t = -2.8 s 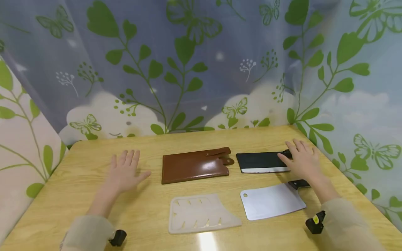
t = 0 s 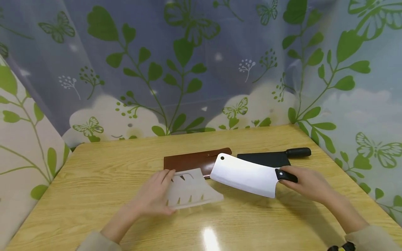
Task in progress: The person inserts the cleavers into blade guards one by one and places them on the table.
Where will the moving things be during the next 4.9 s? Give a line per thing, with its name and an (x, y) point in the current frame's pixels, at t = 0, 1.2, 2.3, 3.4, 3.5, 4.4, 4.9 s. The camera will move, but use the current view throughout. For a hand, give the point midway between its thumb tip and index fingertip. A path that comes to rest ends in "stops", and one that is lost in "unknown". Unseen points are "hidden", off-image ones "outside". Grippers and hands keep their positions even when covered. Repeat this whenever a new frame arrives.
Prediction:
silver cleaver with black riveted handle: (253, 178) (248, 184) (249, 204) (238, 208) (238, 207) (221, 201) (213, 201)
translucent white plastic blade guard: (187, 189) (190, 195) (190, 207) (182, 208) (182, 206) (196, 203) (201, 202)
left hand: (177, 186) (178, 191) (180, 198) (180, 199) (180, 198) (191, 195) (196, 195)
right hand: (276, 173) (270, 176) (268, 186) (261, 191) (260, 191) (243, 188) (234, 190)

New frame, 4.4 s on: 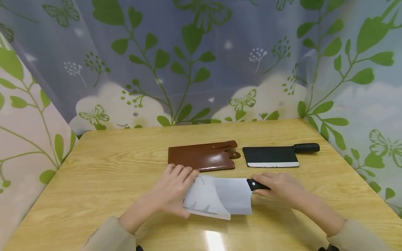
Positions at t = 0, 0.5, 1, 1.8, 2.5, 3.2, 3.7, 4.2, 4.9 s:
silver cleaver with black riveted handle: (226, 195) (218, 194) (216, 194) (214, 191) (216, 190) (226, 190) (242, 198) (241, 199) (239, 200)
translucent white plastic blade guard: (200, 195) (206, 194) (206, 194) (208, 193) (211, 192) (219, 191) (233, 199) (232, 201) (228, 201)
left hand: (196, 188) (201, 187) (200, 188) (202, 186) (206, 186) (213, 185) (223, 195) (224, 196) (218, 183)
right hand: (249, 183) (239, 184) (239, 184) (237, 182) (238, 180) (255, 178) (272, 184) (268, 185) (270, 177)

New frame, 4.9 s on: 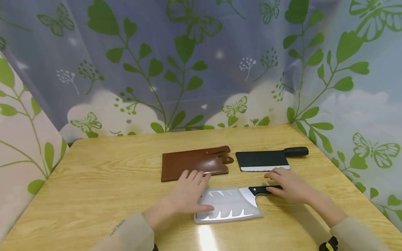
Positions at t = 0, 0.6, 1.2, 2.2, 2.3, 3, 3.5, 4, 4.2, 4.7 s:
black-bladed cleaver: (267, 160) (267, 160) (267, 161) (272, 166) (272, 167) (271, 166) (259, 165) (251, 168) (247, 170) (246, 174)
brown leather sheath: (196, 163) (196, 163) (196, 164) (196, 166) (196, 166) (194, 165) (190, 168) (189, 169) (188, 169) (192, 174)
left hand: (211, 187) (188, 161) (191, 162) (191, 164) (191, 164) (188, 164) (183, 166) unknown
right hand: (262, 180) (283, 155) (287, 151) (293, 165) (294, 167) (297, 163) (285, 162) (275, 161) (271, 162) (264, 163)

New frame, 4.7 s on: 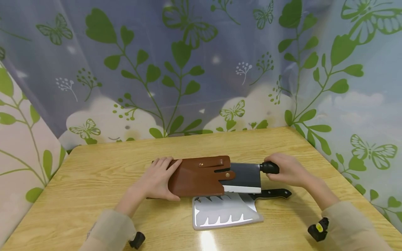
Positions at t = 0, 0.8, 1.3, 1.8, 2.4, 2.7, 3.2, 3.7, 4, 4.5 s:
black-bladed cleaver: (244, 178) (245, 177) (247, 177) (251, 172) (254, 172) (256, 168) (254, 168) (256, 168) (254, 174) (251, 168)
brown leather sheath: (190, 178) (196, 181) (200, 182) (203, 183) (204, 183) (207, 183) (205, 184) (207, 185) (205, 186) (201, 183)
left hand: (183, 176) (188, 179) (191, 180) (193, 181) (194, 182) (196, 182) (195, 182) (196, 183) (196, 184) (192, 182)
right hand: (262, 166) (253, 169) (252, 170) (250, 170) (250, 170) (247, 168) (245, 168) (243, 170) (247, 174) (245, 169)

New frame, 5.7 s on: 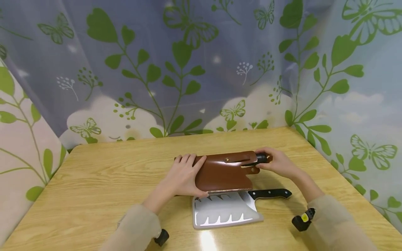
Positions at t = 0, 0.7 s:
brown leather sheath: (215, 173) (226, 168)
left hand: (207, 172) (218, 168)

